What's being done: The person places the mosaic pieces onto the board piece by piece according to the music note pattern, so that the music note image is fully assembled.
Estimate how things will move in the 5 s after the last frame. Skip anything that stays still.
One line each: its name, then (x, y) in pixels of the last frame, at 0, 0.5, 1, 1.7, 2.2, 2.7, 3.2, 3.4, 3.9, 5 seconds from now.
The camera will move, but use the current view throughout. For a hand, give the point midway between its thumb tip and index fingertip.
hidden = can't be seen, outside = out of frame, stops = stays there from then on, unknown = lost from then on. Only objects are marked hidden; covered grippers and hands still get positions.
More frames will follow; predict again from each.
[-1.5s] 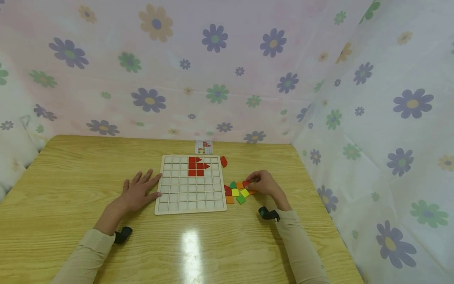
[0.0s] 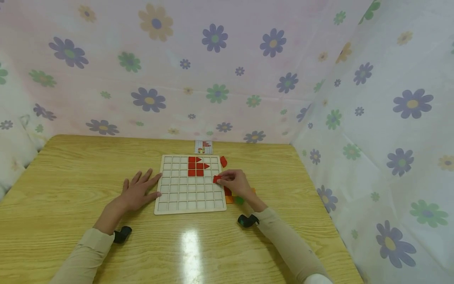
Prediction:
red square tile: (216, 179) (211, 175) (208, 173) stops
right hand: (222, 179) (216, 175) (214, 172) (213, 172) (213, 172) (213, 172) (213, 172) (213, 171) (219, 167) (230, 189)

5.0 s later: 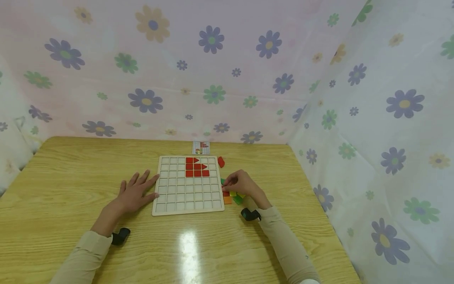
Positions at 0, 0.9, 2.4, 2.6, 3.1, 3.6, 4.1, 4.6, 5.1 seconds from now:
red triangle tile: (225, 189) (224, 187) (226, 187) (226, 186) (226, 186) (224, 182) (220, 178) (218, 174) (216, 171)
right hand: (227, 189) (227, 186) (228, 188) (227, 189) (228, 189) (225, 183) (222, 180) (220, 176) (218, 174)

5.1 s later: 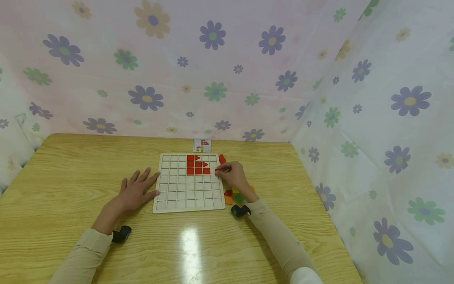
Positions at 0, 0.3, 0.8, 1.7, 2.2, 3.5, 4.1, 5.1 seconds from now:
right hand: (219, 172) (218, 170) (218, 170) (217, 172) (217, 171) (216, 171) (218, 168) (237, 171)

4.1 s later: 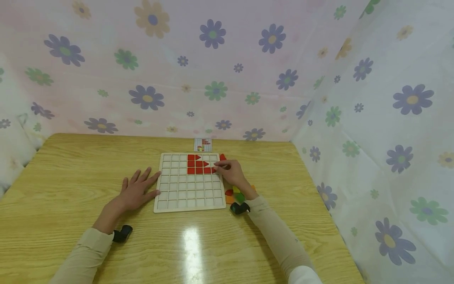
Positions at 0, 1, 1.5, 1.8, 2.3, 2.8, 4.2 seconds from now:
orange square tile: hidden (238, 182) (238, 182) (238, 182) (237, 183) (237, 180) (220, 180)
right hand: (218, 167) (237, 171) (241, 181) (242, 183) (241, 184) (241, 181) (224, 180)

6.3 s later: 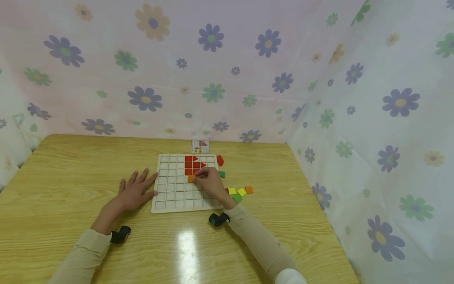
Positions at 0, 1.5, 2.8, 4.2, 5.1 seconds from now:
light green square tile: (237, 198) (237, 198) (237, 198) (236, 197) (228, 184)
yellow square tile: (232, 191) (232, 191) (232, 191) (232, 191) (228, 180)
right hand: (197, 179) (195, 177) (214, 175) (241, 198) (234, 186)

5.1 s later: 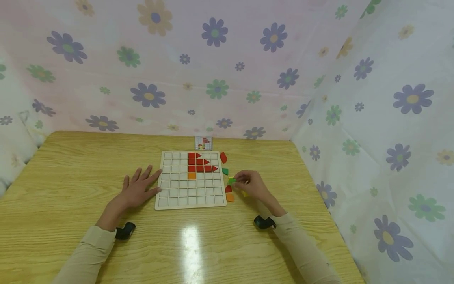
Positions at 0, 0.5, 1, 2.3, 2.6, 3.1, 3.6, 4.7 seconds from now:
light green square tile: (232, 181) (209, 188) (199, 183) (192, 183) stops
right hand: (237, 184) (215, 187) (204, 183) (198, 184) (198, 183) (198, 184) (198, 183) (226, 180)

